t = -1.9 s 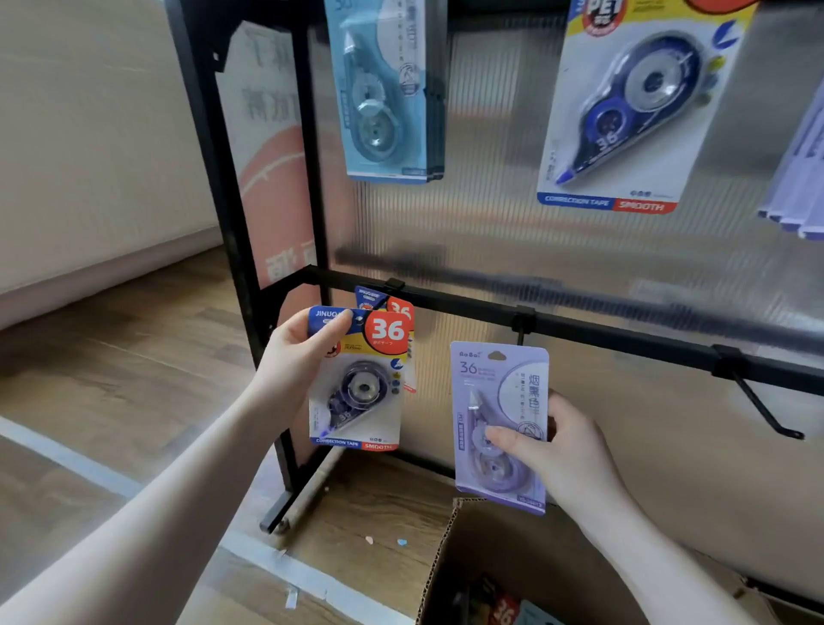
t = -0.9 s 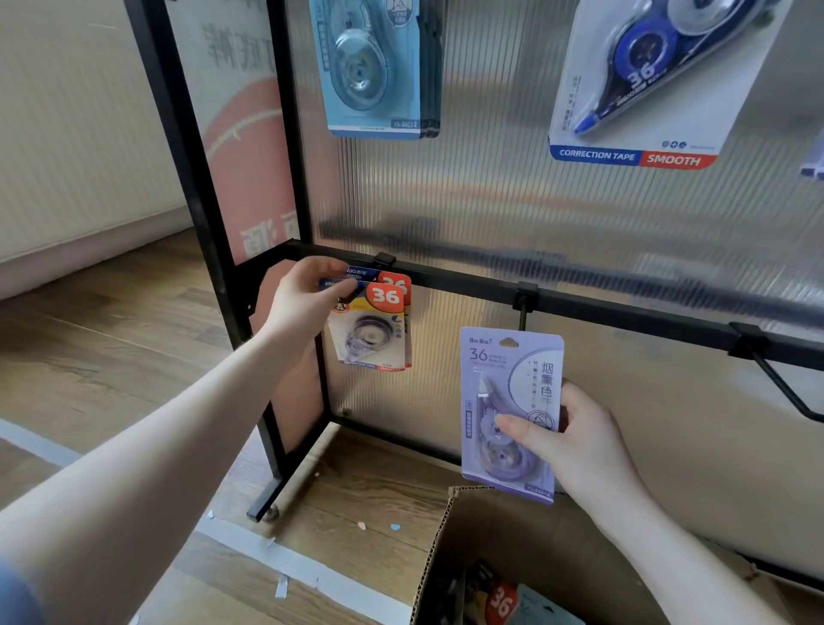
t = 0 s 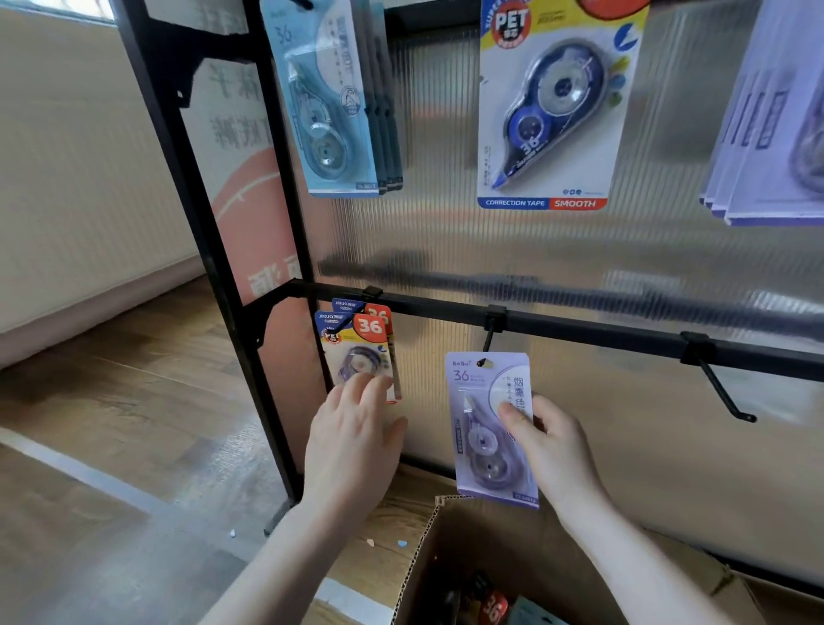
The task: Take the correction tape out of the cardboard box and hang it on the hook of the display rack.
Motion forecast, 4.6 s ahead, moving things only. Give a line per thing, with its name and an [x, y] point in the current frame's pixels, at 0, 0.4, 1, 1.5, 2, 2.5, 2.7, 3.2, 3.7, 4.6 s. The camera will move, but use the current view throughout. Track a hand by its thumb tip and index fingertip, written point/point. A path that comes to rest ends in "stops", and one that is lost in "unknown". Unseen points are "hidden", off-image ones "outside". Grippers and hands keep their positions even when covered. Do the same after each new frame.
purple correction tape pack: [492, 427] [491, 396] [487, 378] stops
left hand: [394, 425]/[385, 391] [405, 452]/[396, 410] [419, 462]/[400, 421] [495, 546]/[480, 487] outside outside outside outside outside [485, 607]/[486, 599]
right hand: [499, 403]/[492, 414] [501, 383]/[507, 408] [537, 399]/[544, 386] [636, 558]/[637, 497] [684, 611]/[679, 548] [689, 624]/[680, 562] [690, 624]/[681, 562] outside/[683, 561] [694, 623]/[679, 558] outside

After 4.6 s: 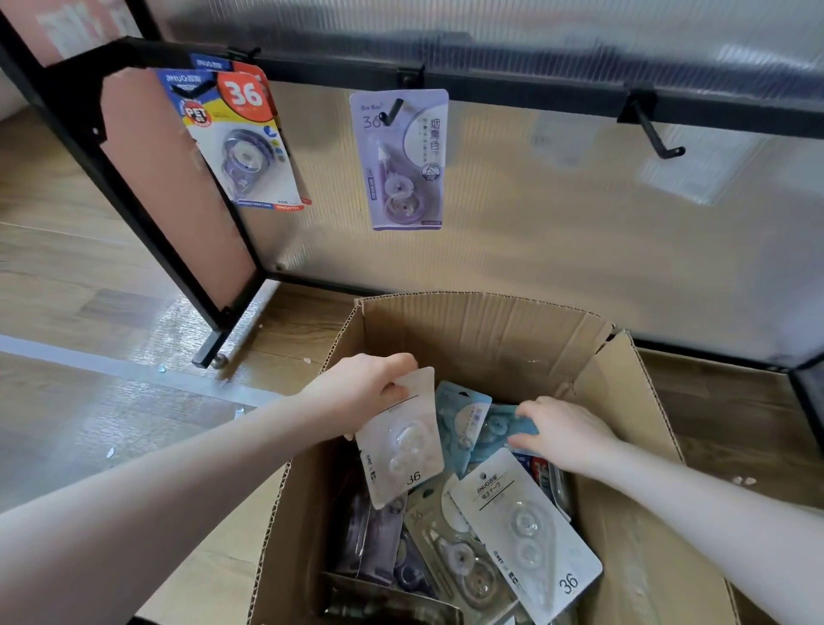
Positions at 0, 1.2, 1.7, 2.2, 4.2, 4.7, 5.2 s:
white correction tape pack: [400, 437] [408, 435] [429, 304] hidden hidden hidden hidden
white correction tape pack: [527, 533] hidden [552, 294] hidden hidden hidden hidden
left hand: [405, 382]/[407, 377] [405, 402]/[415, 387] [407, 291]/[414, 289] unknown

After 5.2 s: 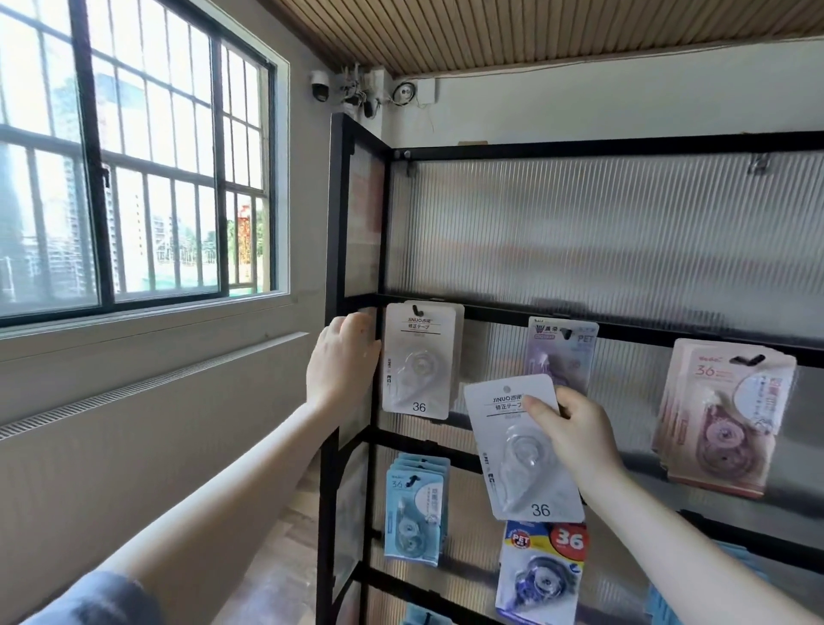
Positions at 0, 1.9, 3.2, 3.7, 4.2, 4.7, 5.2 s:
white correction tape pack: [523, 450] [418, 361] [429, 374] hidden hidden hidden hidden
left hand: [370, 345]/[366, 328] [310, 469]/[304, 447] outside outside outside outside outside
right hand: [523, 396]/[520, 396] [449, 323]/[454, 314] outside outside outside outside outside

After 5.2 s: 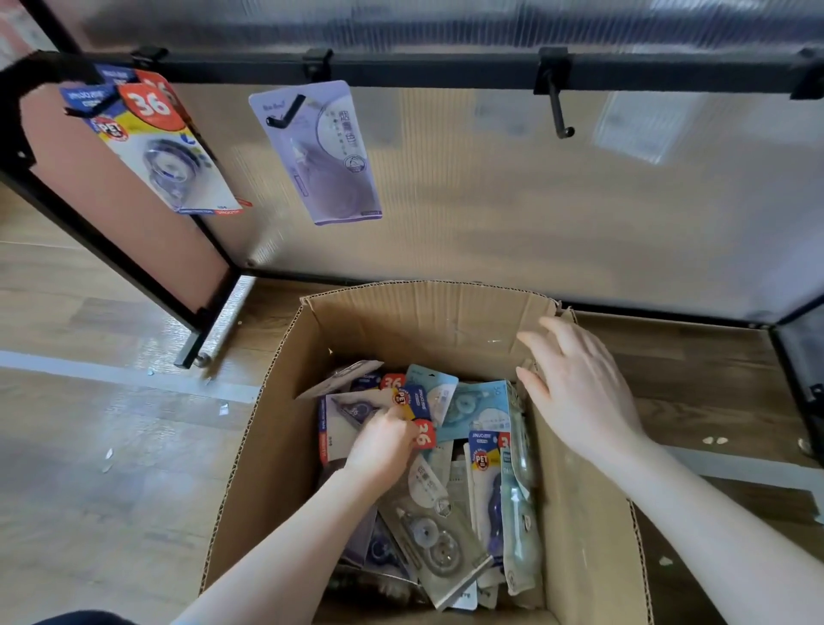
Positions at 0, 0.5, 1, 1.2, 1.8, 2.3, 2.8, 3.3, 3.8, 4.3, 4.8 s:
blue and red correction tape pack: [373, 423] [389, 424] [389, 471] [384, 483] [352, 407] [345, 405] [338, 412] [341, 413] [344, 411] [341, 336] hidden
grey-green correction tape pack: [431, 531] [431, 531] [431, 531] [431, 531] [431, 531] [431, 531] [431, 531] [434, 529] [446, 487] [476, 335] hidden
left hand: [417, 433]/[416, 426] [417, 441]/[392, 376] [417, 473]/[392, 409] [398, 485]/[387, 412] [369, 407]/[350, 347] [357, 406]/[335, 331] [358, 407]/[341, 335] [363, 411]/[342, 342] [361, 412]/[339, 361] [364, 342]/[323, 302] unknown
right hand: [528, 374]/[532, 339] [531, 374]/[533, 339] [530, 374]/[533, 340] [531, 378]/[532, 345] [513, 376]/[515, 346] [450, 423]/[459, 397] [422, 474]/[432, 448] [422, 496]/[423, 465] [437, 466]/[441, 452] [485, 328]/[486, 311] unknown

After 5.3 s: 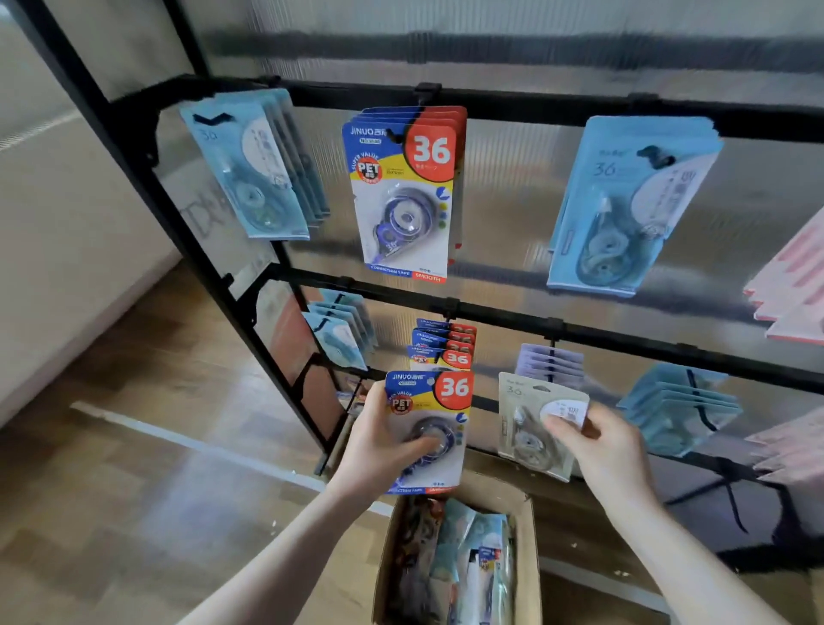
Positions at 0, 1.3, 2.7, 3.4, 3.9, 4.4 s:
blue and red correction tape pack: [426, 432] [372, 291] [648, 407] outside [662, 500] [534, 508]
grey-green correction tape pack: [541, 427] [551, 281] outside outside outside [629, 536]
left hand: [433, 442]/[412, 394] [387, 307]/[344, 233] [656, 422]/[627, 337] outside [668, 510]/[648, 471] [541, 512]/[523, 489]
right hand: [543, 417]/[549, 407] [554, 268]/[555, 255] outside outside [804, 500]/[802, 502] [630, 504]/[631, 503]

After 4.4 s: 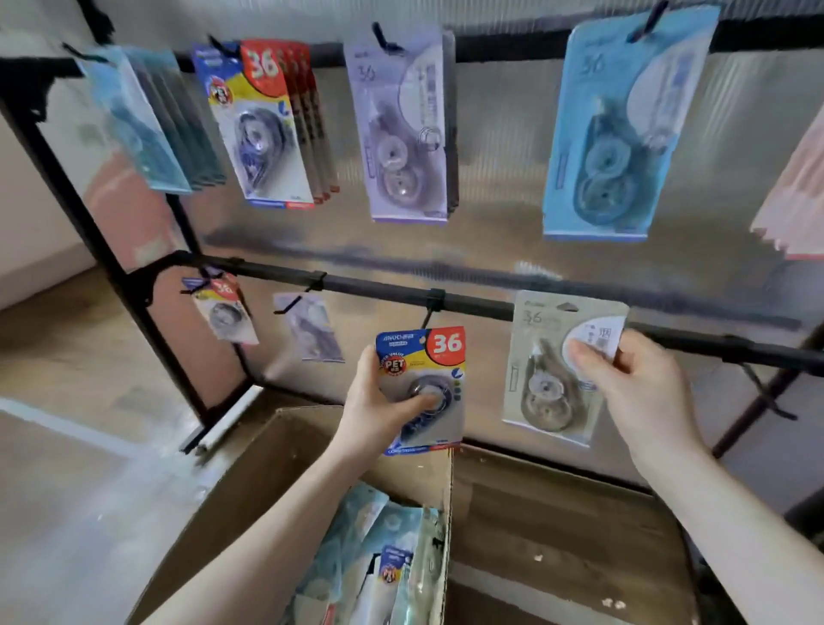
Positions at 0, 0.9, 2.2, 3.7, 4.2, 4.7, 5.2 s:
blue and red correction tape pack: [421, 390] [414, 394] [353, 397] [330, 402] [290, 396] [231, 390] [186, 365]
grey-green correction tape pack: [561, 367] [563, 417] [479, 410] [435, 380] [447, 344] [442, 343] [441, 358]
left hand: [434, 398]/[404, 357] [423, 399]/[400, 363] [364, 398]/[338, 357] [341, 403]/[315, 364] [305, 394]/[270, 361] [246, 387]/[209, 349] [197, 359]/[165, 327]
right hand: [569, 341]/[569, 334] [565, 390]/[562, 384] [476, 385]/[472, 386] [439, 346]/[440, 366] [448, 343]/[462, 343] [413, 374]/[426, 371] [333, 374]/[344, 366]

